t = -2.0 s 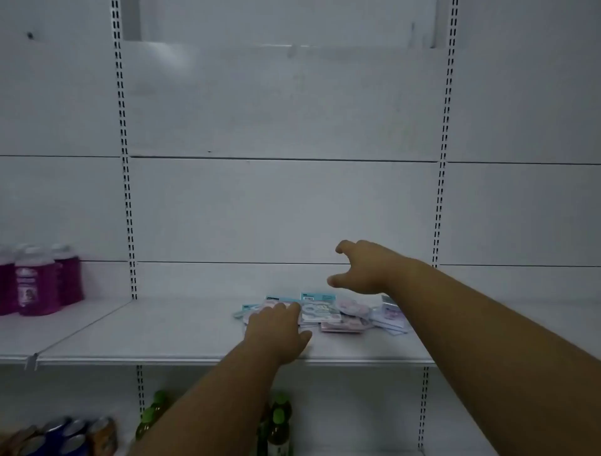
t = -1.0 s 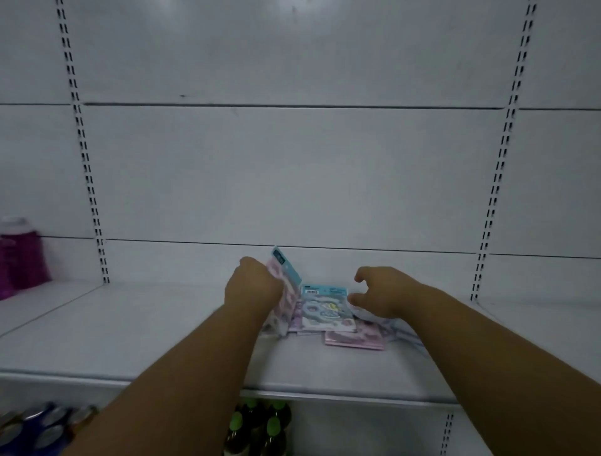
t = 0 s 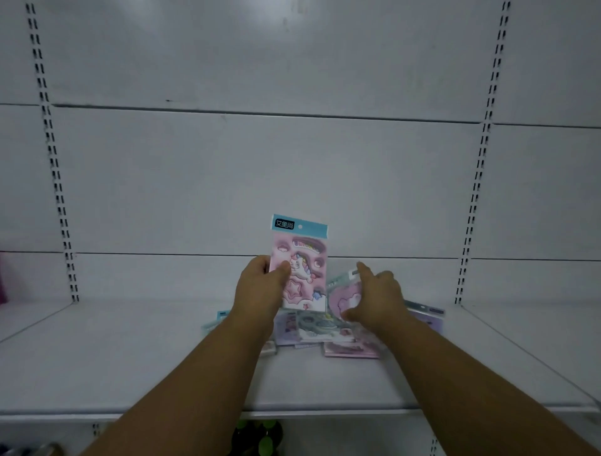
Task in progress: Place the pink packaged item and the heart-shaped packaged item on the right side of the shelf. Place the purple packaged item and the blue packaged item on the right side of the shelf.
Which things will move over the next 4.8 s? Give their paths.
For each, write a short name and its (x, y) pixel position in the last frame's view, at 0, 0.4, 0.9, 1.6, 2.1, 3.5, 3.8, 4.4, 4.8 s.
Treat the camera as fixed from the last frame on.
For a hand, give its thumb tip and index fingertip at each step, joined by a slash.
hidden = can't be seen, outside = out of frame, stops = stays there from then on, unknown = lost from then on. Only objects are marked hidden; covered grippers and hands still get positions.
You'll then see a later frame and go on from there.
pink unicorn pack with teal header: (300, 263) (307, 263) (509, 283) outside (583, 323) (574, 325) stops
pink heart-shaped pack: (345, 293) (358, 278) outside outside outside outside stops
purple cartoon character pack: (425, 318) (425, 318) (425, 318) (425, 318) (425, 318) (425, 318) (425, 318) (424, 320) (353, 275)
left hand: (284, 262)/(287, 264) (292, 263)/(296, 264) (489, 283)/(492, 280) outside (575, 325)/(566, 327) (572, 336)/(554, 322) (463, 352)/(447, 339) (433, 330)/(390, 308) (347, 280)/(338, 282)
right hand: (338, 313)/(362, 263) (364, 280)/(372, 263) outside outside outside outside (506, 294)/(497, 268) (440, 271)/(438, 255) (394, 273)/(394, 262)

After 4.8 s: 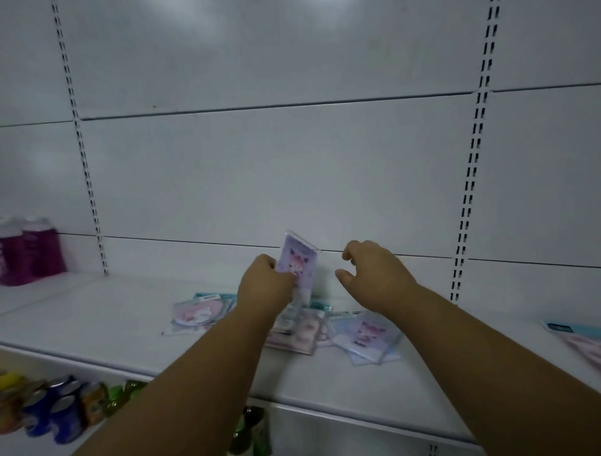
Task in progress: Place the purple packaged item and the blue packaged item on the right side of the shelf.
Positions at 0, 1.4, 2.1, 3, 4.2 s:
purple cartoon character pack: (298, 268) (418, 293) (578, 306) outside outside
blue mermaid pack with teal header: (286, 320) (521, 265) outside outside outside
left hand: (289, 272)/(281, 273) (404, 313)/(405, 303) (575, 325)/(575, 317) outside outside
right hand: (336, 268)/(345, 256) (556, 285)/(554, 281) outside outside outside

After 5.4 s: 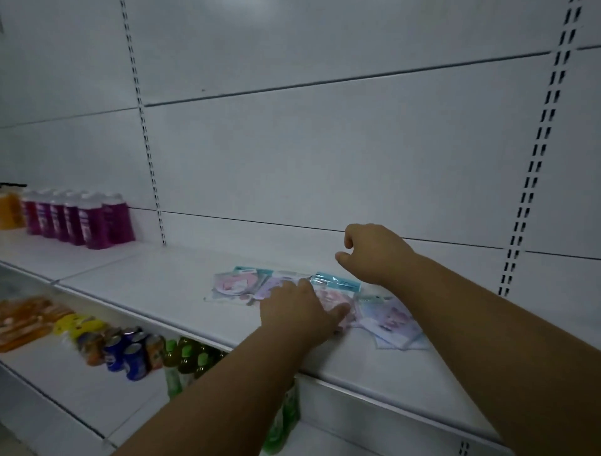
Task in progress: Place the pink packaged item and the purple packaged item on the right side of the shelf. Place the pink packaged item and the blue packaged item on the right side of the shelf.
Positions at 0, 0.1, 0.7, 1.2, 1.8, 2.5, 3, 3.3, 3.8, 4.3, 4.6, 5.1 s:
second pink unicorn pack with teal header: (334, 297) (338, 299) (322, 244) (334, 255) outside outside stops
second purple cartoon character pack: (390, 320) (390, 320) (383, 310) (417, 266) outside outside outside outside outside outside stops
left hand: (347, 306)/(303, 284) (348, 310)/(310, 283) (303, 246)/(305, 247) (312, 258)/(319, 254) outside outside outside outside outside outside outside (423, 384)/(391, 368)
right hand: (336, 250)/(348, 242) (344, 250)/(356, 244) (363, 306)/(402, 312) (427, 264)/(423, 267) outside outside outside unknown

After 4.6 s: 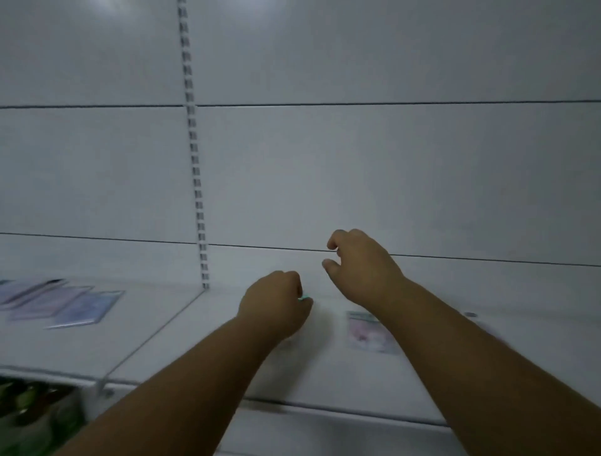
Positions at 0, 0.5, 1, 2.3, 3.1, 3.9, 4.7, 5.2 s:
pink bunny pack: (47, 303) (47, 303) (47, 303) (65, 244) (463, 311) (489, 352) hidden hidden
blue cartoon character pack: (86, 308) (86, 308) (86, 308) (132, 239) (525, 273) (496, 315) (492, 345) (492, 345)
left hand: (313, 296)/(300, 293) outside (30, 291)/(23, 291) (67, 257)/(60, 248) (462, 309)/(454, 308) (462, 335)/(455, 342) (315, 313)/(310, 306) outside
right hand: (322, 256)/(328, 243) outside/(25, 243) (63, 271)/(82, 261) (122, 237)/(135, 235) (546, 266)/(536, 271) (499, 306)/(509, 310) (333, 284)/(340, 253) outside

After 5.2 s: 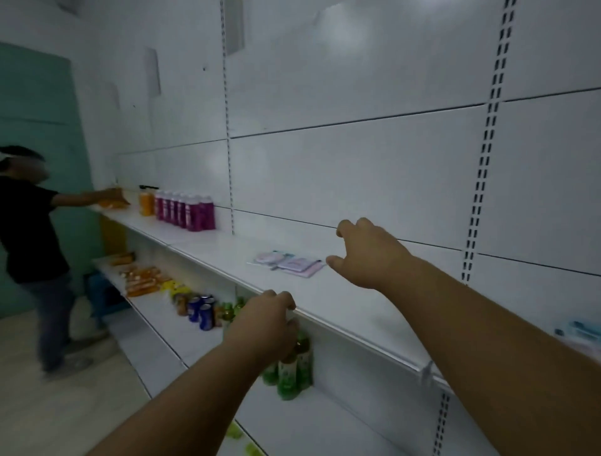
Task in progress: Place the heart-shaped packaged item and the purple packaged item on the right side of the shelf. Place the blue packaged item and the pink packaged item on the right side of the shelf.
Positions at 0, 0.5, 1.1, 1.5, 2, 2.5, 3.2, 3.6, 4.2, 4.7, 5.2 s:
second pink heart-shaped pack: (269, 258) (269, 258) (278, 260) (292, 244) (441, 293) outside outside outside stops
third purple cartoon character pack: (298, 264) (298, 264) (294, 263) (317, 223) (519, 280) outside outside outside outside hidden hidden
left hand: (299, 314)/(297, 301) (263, 259)/(262, 253) (276, 259)/(273, 244) (285, 235)/(284, 223) (427, 274)/(426, 263) outside outside outside outside outside (347, 297)/(338, 286)
right hand: (325, 255)/(338, 231) (282, 228)/(294, 216) (289, 260)/(298, 261) (316, 222)/(316, 221) (517, 279)/(515, 274) outside outside outside outside outside (356, 242)/(366, 217)

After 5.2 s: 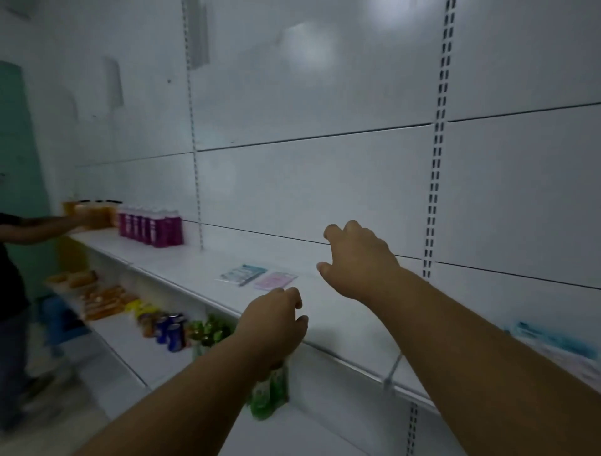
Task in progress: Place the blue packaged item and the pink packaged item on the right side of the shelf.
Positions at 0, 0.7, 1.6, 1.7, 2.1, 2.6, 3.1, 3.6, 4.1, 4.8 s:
second blue mermaid pack with teal header: (241, 275) (241, 275) (254, 274) (264, 268) (374, 285) (565, 339) (560, 365) (523, 337) stops
bright pink cartoon girl pack: (275, 280) (275, 280) (267, 260) (273, 244) (386, 254) outside outside outside outside outside
left hand: (311, 312)/(303, 301) (239, 269)/(235, 265) (237, 262)/(240, 259) (246, 260)/(246, 260) (345, 284)/(347, 273) (537, 330)/(524, 326) (545, 327)/(522, 316) outside outside outside
right hand: (317, 257)/(326, 232) (251, 243)/(263, 231) (273, 261)/(281, 259) (281, 247)/(282, 245) (401, 261)/(398, 254) outside outside outside outside outside

